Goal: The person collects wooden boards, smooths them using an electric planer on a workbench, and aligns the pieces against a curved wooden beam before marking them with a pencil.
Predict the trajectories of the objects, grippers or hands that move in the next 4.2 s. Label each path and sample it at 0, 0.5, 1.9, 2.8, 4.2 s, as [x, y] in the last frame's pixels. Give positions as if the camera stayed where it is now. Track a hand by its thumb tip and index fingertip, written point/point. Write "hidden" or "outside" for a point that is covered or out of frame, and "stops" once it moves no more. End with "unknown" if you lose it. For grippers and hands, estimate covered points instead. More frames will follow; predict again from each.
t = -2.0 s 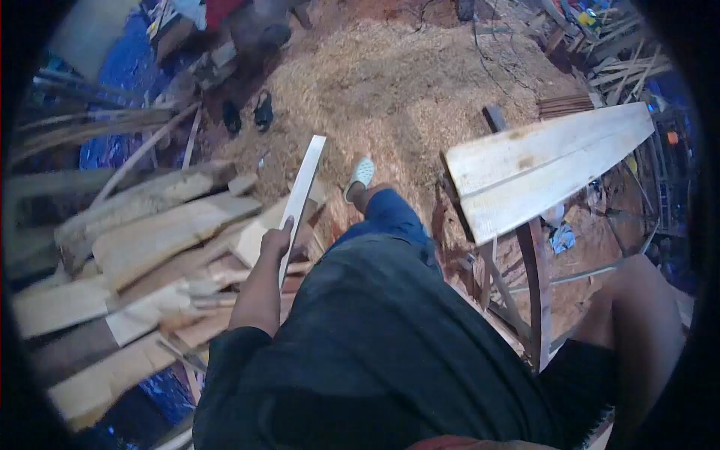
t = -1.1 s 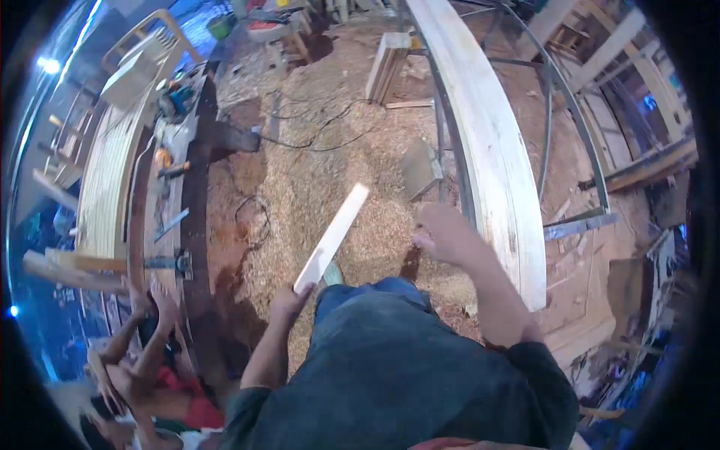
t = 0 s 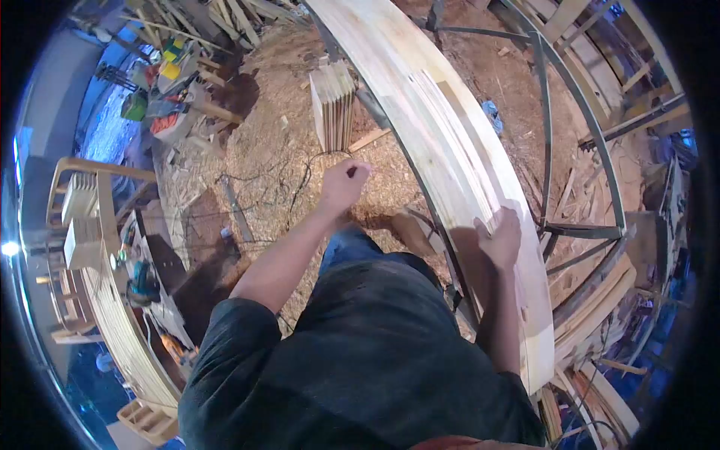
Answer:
bundle of thin wooden strips: [475, 180] [471, 185] [489, 196] [493, 249] [474, 243]
wide pale wooden board: [318, 112] [317, 107] outside [466, 177] [485, 154]
left hand: [367, 168]/[364, 167] [321, 97]/[313, 106] [109, 43]/[122, 42] [409, 93]/[409, 97] [442, 177]/[478, 172]
right hand: [479, 222]/[500, 209] [478, 225]/[502, 213] [479, 239]/[497, 243] [467, 294]/[491, 294] [473, 356]/[482, 359]

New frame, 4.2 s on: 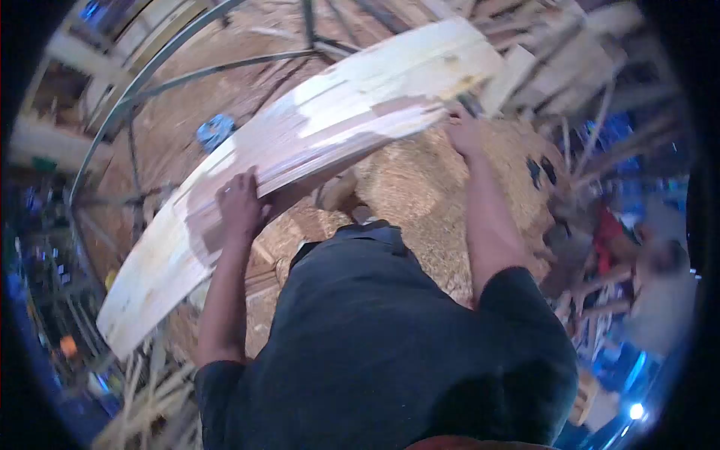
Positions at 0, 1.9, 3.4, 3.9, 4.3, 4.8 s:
bundle of thin wooden strips: [326, 155] [263, 156] [255, 176] [255, 172] [264, 174] [284, 152]
left hand: [268, 203]/[253, 168] [241, 196]/[224, 174] [249, 207]/[229, 187] [243, 189]/[232, 180] [251, 198]/[245, 182] [241, 192]/[240, 165]
right hand: [448, 123]/[450, 111] [358, 108]/[355, 90] [332, 143]/[320, 123] [325, 125]/[316, 123] [322, 153]/[309, 143] [327, 131]/[307, 123]

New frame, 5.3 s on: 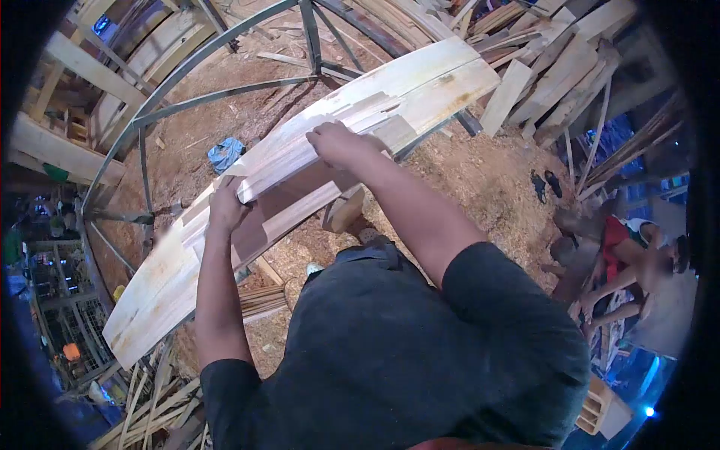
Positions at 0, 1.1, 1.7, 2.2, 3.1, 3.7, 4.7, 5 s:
bundle of thin wooden strips: [287, 163] [274, 193] [281, 204] [272, 204] [272, 201] [259, 212] [267, 207] [266, 206]
left hand: [253, 204]/[245, 180] [263, 221]/[248, 207] [266, 228]/[252, 210] [261, 232]/[251, 221] [262, 225]/[243, 203] [228, 271]/[194, 267] [261, 234]/[244, 213] [258, 234]/[248, 220]
right hand: [327, 152]/[311, 136] [326, 175]/[318, 162] [330, 182]/[323, 169] [328, 188]/[319, 176] [328, 187]/[311, 167] [327, 190]/[310, 167] [321, 195]/[317, 174] [320, 194]/[316, 174]

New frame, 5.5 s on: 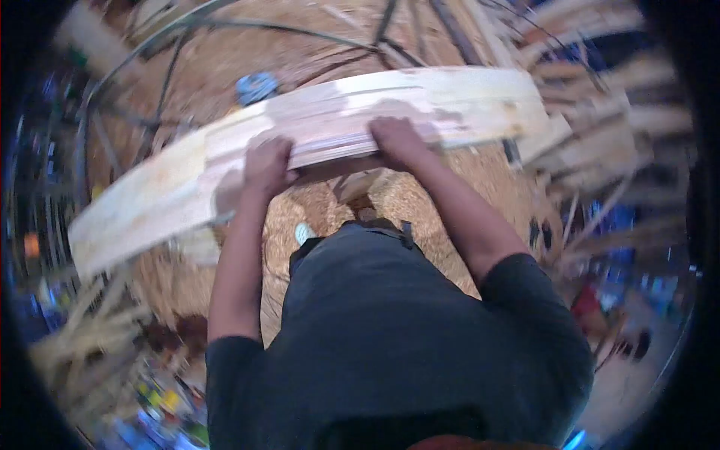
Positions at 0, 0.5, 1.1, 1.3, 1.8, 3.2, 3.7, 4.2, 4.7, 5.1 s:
bundle of thin wooden strips: [334, 144] [340, 143] [321, 153] [316, 151] [315, 154] [356, 141] [346, 141] [316, 146] [339, 144] [349, 139]
red carpenter pencil: hidden hidden hidden hidden hidden hidden hidden hidden [438, 276] [553, 250]
right hand: [378, 152]/[377, 135] [380, 148]/[377, 135] [377, 152]/[376, 133] [373, 154]/[372, 132] [533, 126]/[527, 99] [414, 285]/[411, 283] [410, 293]/[410, 290] [422, 273]/[424, 275] [442, 276]/[445, 279] [551, 236]/[542, 237]

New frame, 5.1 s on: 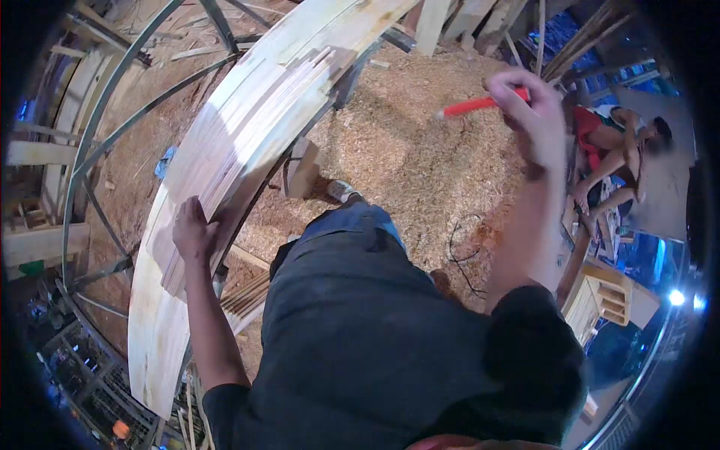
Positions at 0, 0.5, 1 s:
bundle of thin wooden strips: [236, 157] [234, 157] [252, 146]
red carpenter pencil: [484, 103] [365, 108] [355, 87]
right hand: [466, 90]/[462, 99] [353, 103]/[347, 108] [343, 91]/[337, 85]

